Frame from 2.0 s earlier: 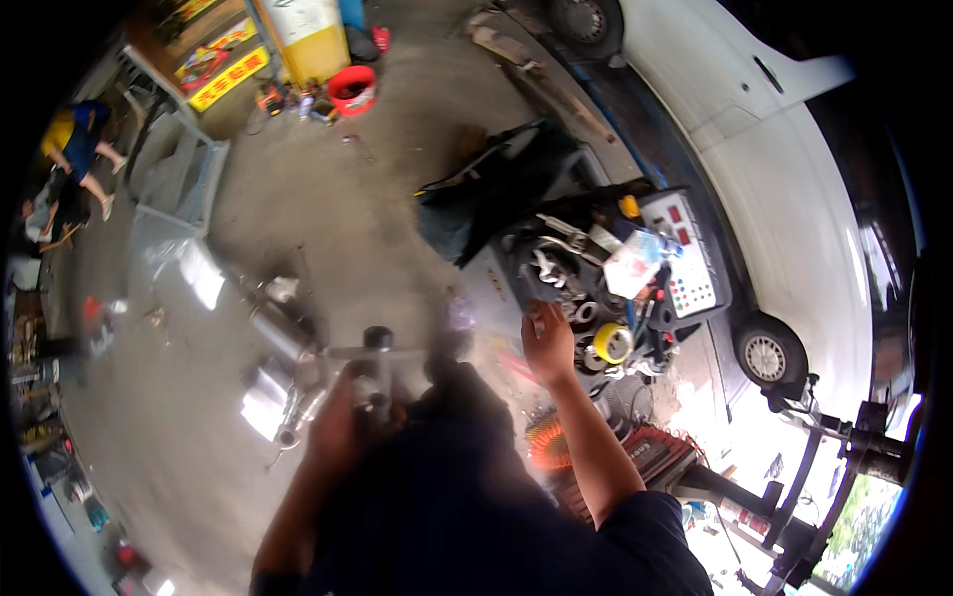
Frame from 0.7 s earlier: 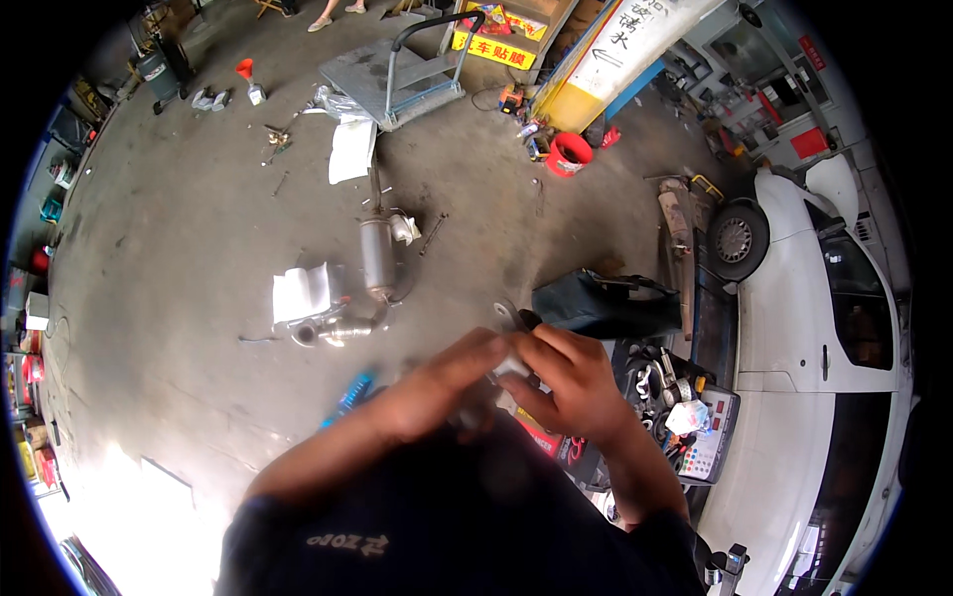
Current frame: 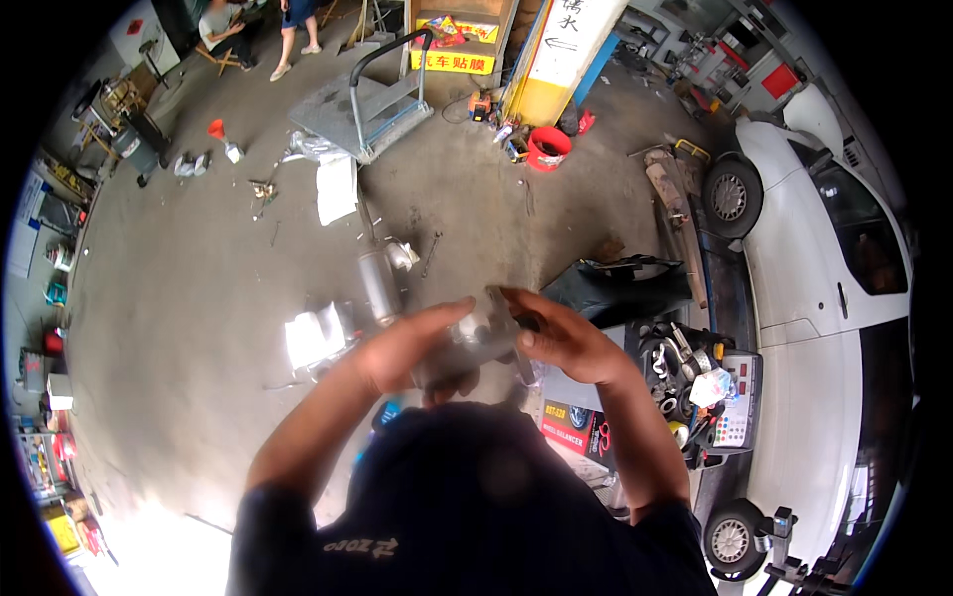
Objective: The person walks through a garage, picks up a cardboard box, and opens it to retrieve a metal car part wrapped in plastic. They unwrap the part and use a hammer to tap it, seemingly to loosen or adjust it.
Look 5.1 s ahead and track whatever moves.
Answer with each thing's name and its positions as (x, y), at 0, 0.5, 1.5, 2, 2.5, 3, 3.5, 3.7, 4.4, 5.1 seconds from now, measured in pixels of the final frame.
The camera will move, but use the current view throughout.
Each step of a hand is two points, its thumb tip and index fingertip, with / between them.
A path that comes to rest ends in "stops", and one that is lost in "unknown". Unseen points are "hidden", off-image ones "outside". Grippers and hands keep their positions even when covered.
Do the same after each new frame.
silver metal cylinder car part with black cap: (474, 338) (495, 289) (518, 331) (509, 362) (489, 333) (493, 334) (490, 336) (491, 336) (512, 367) (507, 388)
left hand: (463, 296)/(490, 351) (438, 265)/(461, 260) (435, 317)/(470, 320) (482, 344)/(520, 338) (451, 311)/(487, 306) (448, 311)/(490, 309) (444, 312)/(489, 313) (445, 312)/(490, 313) (480, 341)/(514, 356) (488, 368)/(517, 366)
right hand: (513, 338)/(490, 293) (550, 287)/(527, 288) (580, 288)/(542, 279) (525, 274)/(494, 288) (544, 343)/(511, 370) (542, 360)/(509, 382) (540, 362)/(508, 386) (541, 362)/(509, 387) (500, 406)/(545, 308) (479, 421)/(531, 336)

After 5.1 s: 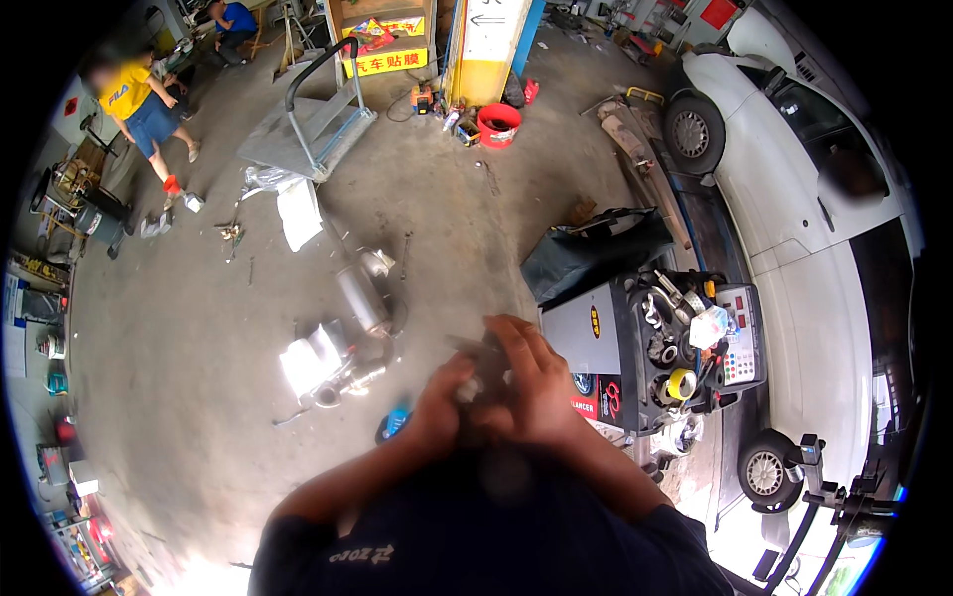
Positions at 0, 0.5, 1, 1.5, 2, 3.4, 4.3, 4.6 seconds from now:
silver metal cylinder car part with black cap: (484, 375) (489, 349) (425, 383) (426, 506) outside outside outside outside
left hand: (460, 360)/(494, 350) (462, 338)/(487, 345) (439, 396)/(423, 380) (448, 506)/(426, 509) outside outside outside outside
right hand: (460, 415)/(494, 318) (478, 374)/(491, 309) (435, 394)/(419, 355) (438, 518)/(404, 486) outside outside outside outside

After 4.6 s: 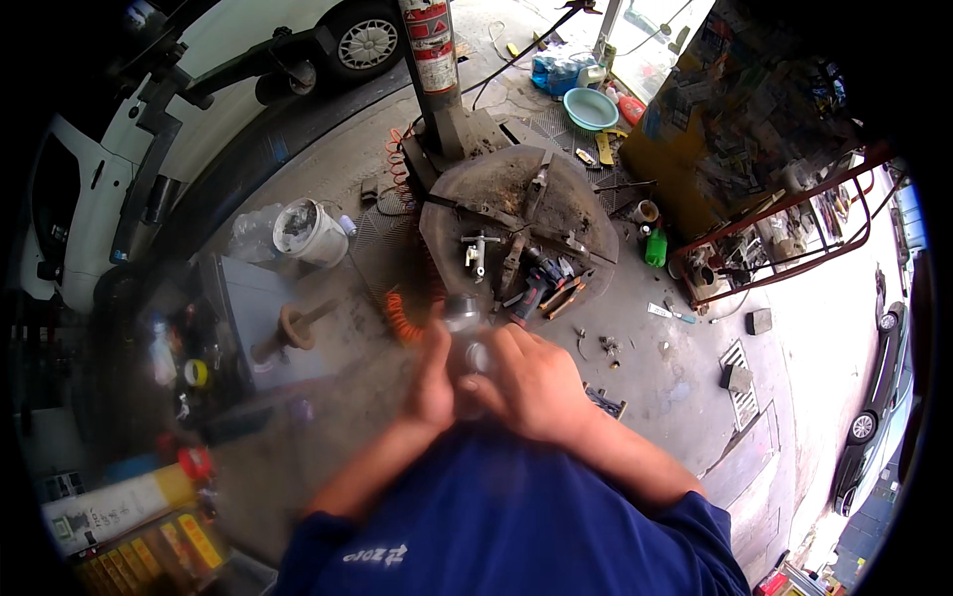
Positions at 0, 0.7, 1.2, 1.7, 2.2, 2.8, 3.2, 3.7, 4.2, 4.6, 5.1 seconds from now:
silver metal cylinder car part with black cap: (469, 353) (558, 338) (553, 343) (547, 354) (504, 347) (467, 381) (431, 419) (310, 489) (271, 550) (272, 553) (278, 561)
orange and black handled pliers: (567, 292) (567, 292) (567, 292) (567, 292) (567, 292) (571, 296) (605, 301) (434, 475) (357, 556) (360, 559) (376, 554)
left hand: (424, 318)/(472, 307) (521, 314)/(531, 299) (527, 320)/(531, 297) (524, 338)/(514, 307) (463, 317)/(478, 312) (429, 365)/(434, 347) (384, 410)/(398, 385) (292, 502)/(275, 459) (259, 568)/(241, 521) (262, 571)/(244, 524) (270, 579)/(242, 524)
right hand: (471, 385)/(487, 344) (568, 377)/(556, 326) (549, 390)/(557, 322) (548, 399)/(554, 334) (548, 331)/(542, 307) (565, 305)/(568, 313) (609, 314)/(605, 310) (481, 517)/(440, 507) (421, 575)/(398, 583) (418, 579)/(402, 587) (434, 575)/(420, 586)

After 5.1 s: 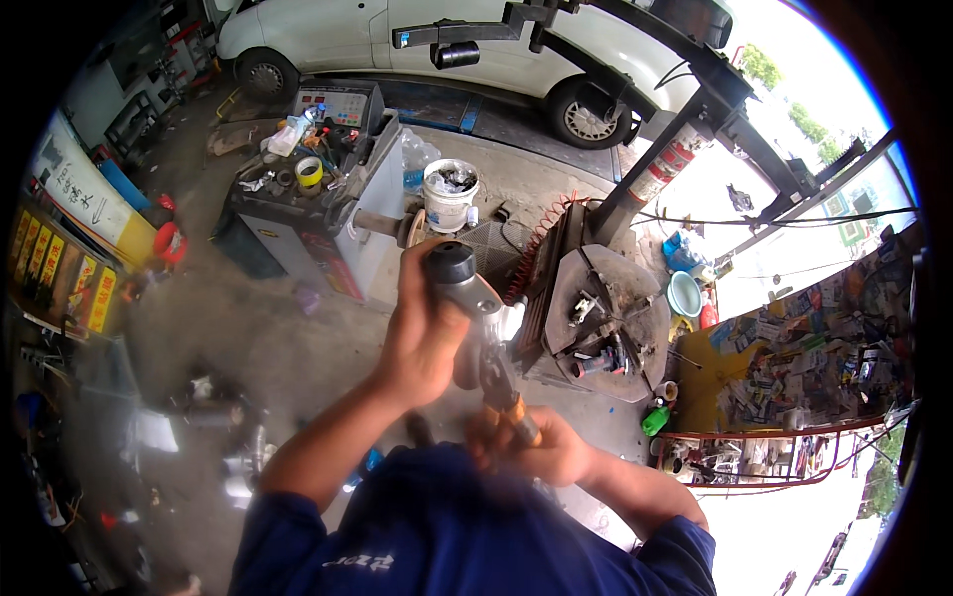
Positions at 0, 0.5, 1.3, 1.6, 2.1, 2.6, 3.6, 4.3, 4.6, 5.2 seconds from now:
silver metal cylinder car part with black cap: (471, 305) (487, 338) (452, 304) (440, 307) (434, 312) (471, 332) (449, 309) (426, 305) (480, 363) (436, 307)
orange and black handled pliers: (505, 398) (495, 426) (491, 404) (484, 403) (477, 405) (494, 425) (487, 413) (471, 400) (485, 426) (480, 403)
left hand: (454, 308)/(451, 249) (496, 378)/(502, 291) (440, 306)/(434, 249) (415, 312)/(418, 258) (403, 318)/(413, 274) (483, 377)/(480, 287) (451, 329)/(445, 261) (411, 303)/(407, 267) (484, 384)/(488, 338) (438, 306)/(432, 270)
right hand: (516, 463)/(506, 462) (516, 474)/(501, 474) (501, 465)/(494, 467) (490, 468)/(478, 468) (471, 464)/(466, 464) (515, 470)/(497, 466) (498, 468)/(493, 471) (487, 455)/(480, 460) (524, 454)/(511, 463) (508, 448)/(498, 455)

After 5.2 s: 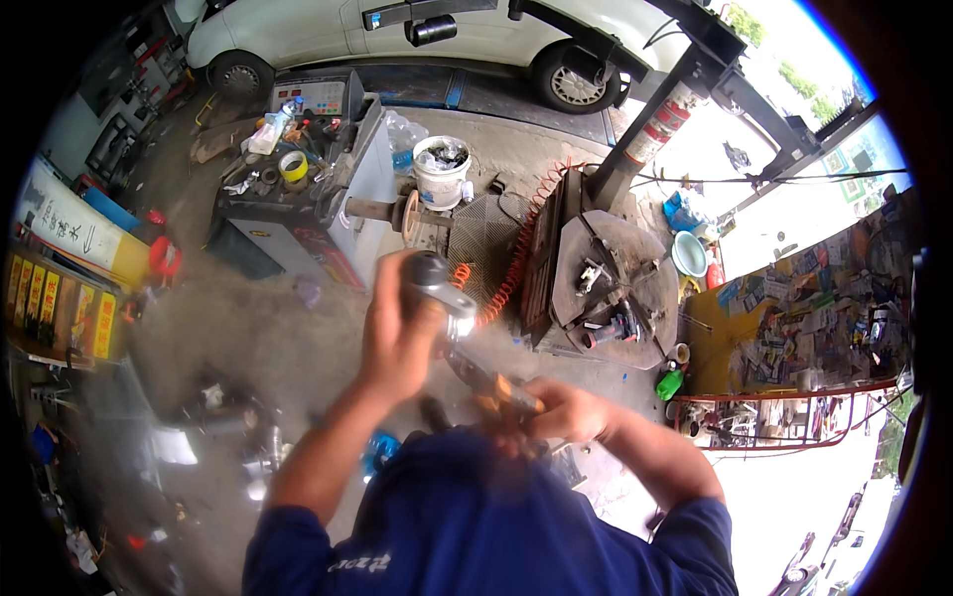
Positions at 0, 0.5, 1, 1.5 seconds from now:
silver metal cylinder car part with black cap: (436, 298) (435, 305) (527, 296) (601, 292)
orange and black handled pliers: (493, 390) (491, 389) (560, 369) (621, 356)
left hand: (438, 298)/(428, 258) (429, 308)/(429, 275) (544, 300)/(521, 272) (610, 293)/(596, 272)
right hand: (526, 436)/(516, 445) (525, 433)/(515, 440) (593, 405)/(585, 413) (650, 375)/(640, 381)

